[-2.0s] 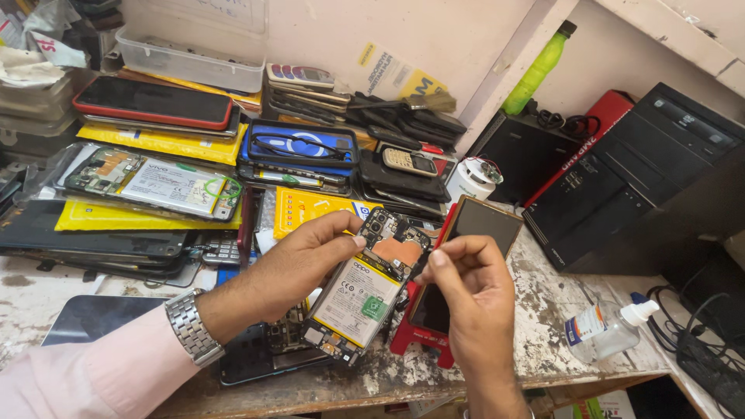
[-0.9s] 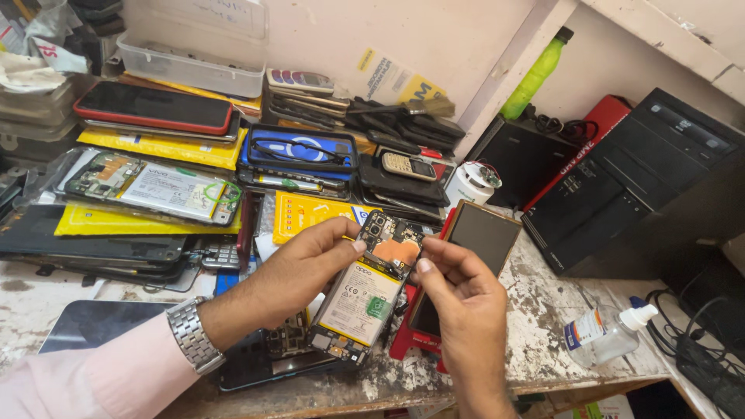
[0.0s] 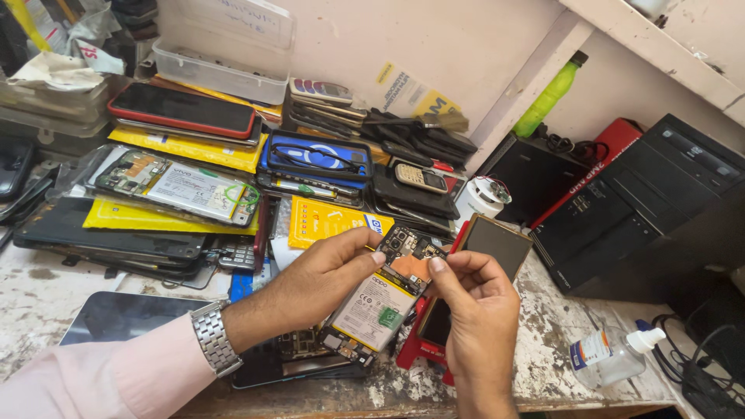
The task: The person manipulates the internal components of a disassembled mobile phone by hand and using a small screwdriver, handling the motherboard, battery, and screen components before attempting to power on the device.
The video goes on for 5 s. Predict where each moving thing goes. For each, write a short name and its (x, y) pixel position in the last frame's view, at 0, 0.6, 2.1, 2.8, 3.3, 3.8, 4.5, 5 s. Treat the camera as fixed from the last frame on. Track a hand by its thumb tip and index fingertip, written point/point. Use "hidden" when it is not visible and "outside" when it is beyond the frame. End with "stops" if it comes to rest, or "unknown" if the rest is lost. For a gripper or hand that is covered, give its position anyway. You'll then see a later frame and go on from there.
Oppo smartphone with back cover removed: (383, 294) (385, 296) (361, 299) (369, 301) (368, 293) (374, 299) (377, 295) (378, 294)
left hand: (381, 260)/(390, 263) (384, 262)/(394, 265) (368, 249)/(370, 256) (383, 273)/(379, 267) (378, 256)/(377, 249) (380, 268)/(384, 252) (384, 268)/(378, 260) (382, 270)/(376, 260)
right hand: (439, 263)/(449, 258) (440, 265)/(448, 260) (422, 267)/(431, 261) (409, 261)/(413, 251) (424, 276)/(425, 252) (413, 283)/(417, 260) (417, 277)/(418, 256) (413, 281)/(420, 251)

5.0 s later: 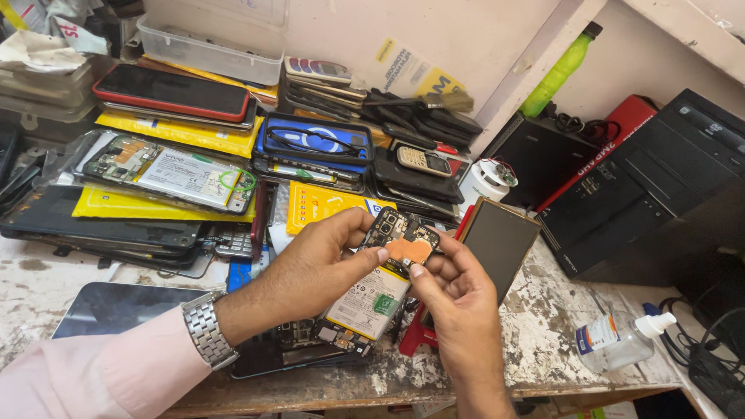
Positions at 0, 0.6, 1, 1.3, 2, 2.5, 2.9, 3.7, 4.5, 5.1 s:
left hand: (384, 257)/(378, 246) (384, 258)/(379, 242) (385, 251)/(386, 239) (384, 254)/(383, 241) (389, 259)/(384, 233) (388, 255)/(388, 233) (395, 262)/(395, 246) (394, 263)/(390, 239) stops
right hand: (416, 268)/(423, 237) (411, 267)/(425, 228) (415, 266)/(426, 231) (412, 264)/(422, 234) (407, 263)/(421, 228) (406, 274)/(415, 247) (410, 274)/(413, 253) (407, 270)/(408, 257) (404, 266)/(405, 249) (398, 273)/(403, 245)

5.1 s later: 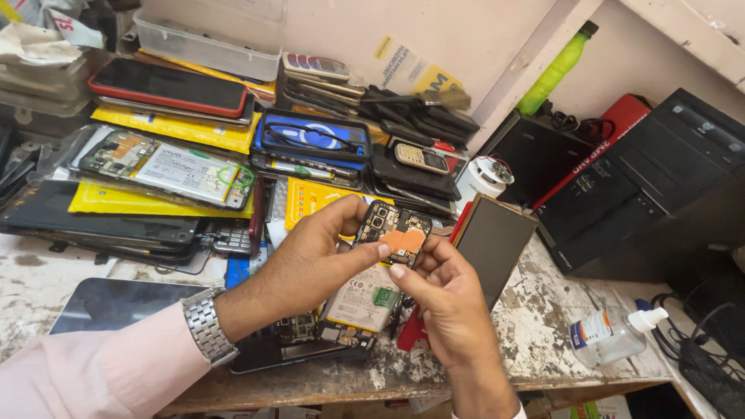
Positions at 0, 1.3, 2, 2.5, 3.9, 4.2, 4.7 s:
Oppo smartphone with back cover removed: (376, 274) (391, 284) (388, 287) (387, 277) (320, 221) (316, 211) (316, 211)
left hand: (386, 249)/(387, 231) (397, 272)/(399, 251) (393, 272)/(401, 248) (386, 238)/(394, 221) (338, 169)/(315, 163) (342, 171)/(313, 160) (344, 175)/(315, 159)
right hand: (396, 266)/(401, 239) (413, 283)/(416, 262) (407, 278)/(412, 257) (406, 288)/(405, 276) (343, 203)/(331, 196) stops

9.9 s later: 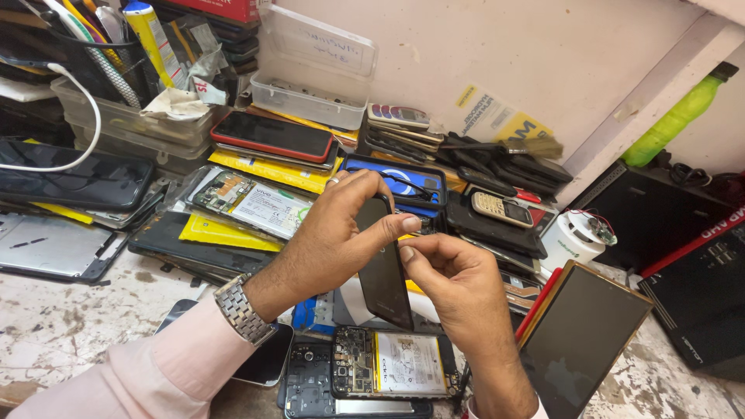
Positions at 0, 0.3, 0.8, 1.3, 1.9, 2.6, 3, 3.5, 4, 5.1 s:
Oppo smartphone with back cover removed: (383, 263) (383, 264) (380, 239) (390, 240) (381, 234) (367, 223) (387, 216) (379, 219) (378, 221) (378, 228)
left hand: (413, 227)/(386, 209) (413, 225)/(385, 209) (398, 195)/(378, 198) (376, 182)/(383, 164) (369, 177)/(374, 151) (356, 164)/(361, 139) (391, 156)/(398, 137) (385, 158)/(392, 139) (374, 152)/(387, 141) (369, 150)/(384, 150)
right hand: (408, 253)/(399, 248) (409, 252)/(398, 248) (389, 258)/(390, 247) (408, 252)/(399, 244) (399, 248)/(391, 237) (384, 258)/(371, 253) (398, 252)/(381, 250) (390, 257)/(374, 252) (391, 258)/(375, 252) (396, 263)/(379, 257)

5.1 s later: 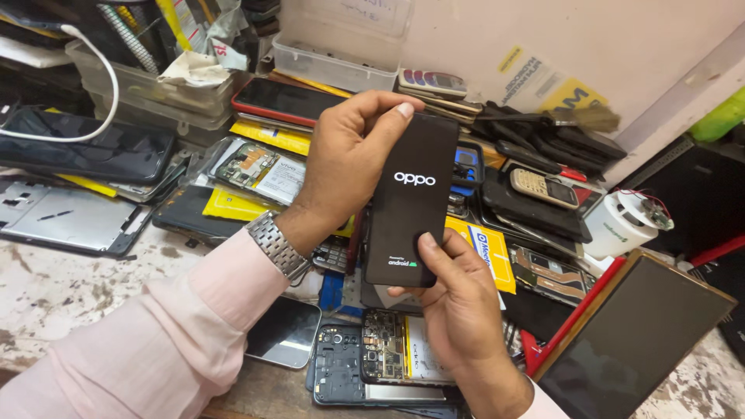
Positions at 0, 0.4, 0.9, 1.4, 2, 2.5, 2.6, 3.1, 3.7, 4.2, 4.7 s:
Oppo smartphone with back cover removed: (412, 198) (412, 204) (411, 205) (401, 192) (401, 189) (401, 189) (401, 189) (411, 198) (410, 196) (406, 189) (402, 186)
left hand: (405, 109)/(422, 110) (403, 118)/(416, 119) (399, 131)/(405, 136) (390, 126)/(402, 132) (391, 125)/(402, 132) (392, 127)/(402, 134) (390, 127)/(401, 135) (397, 116)/(404, 118) (396, 115)/(406, 112) (392, 99)/(406, 101) (382, 78)/(410, 88)
right hand: (431, 237)/(412, 231) (436, 240)/(415, 231) (466, 238)/(423, 231) (459, 255)/(406, 219) (456, 252)/(407, 220) (456, 250)/(406, 222) (457, 250)/(407, 222) (434, 237)/(413, 231) (431, 241)/(419, 233) (425, 236)/(411, 224) (420, 232)/(405, 229)

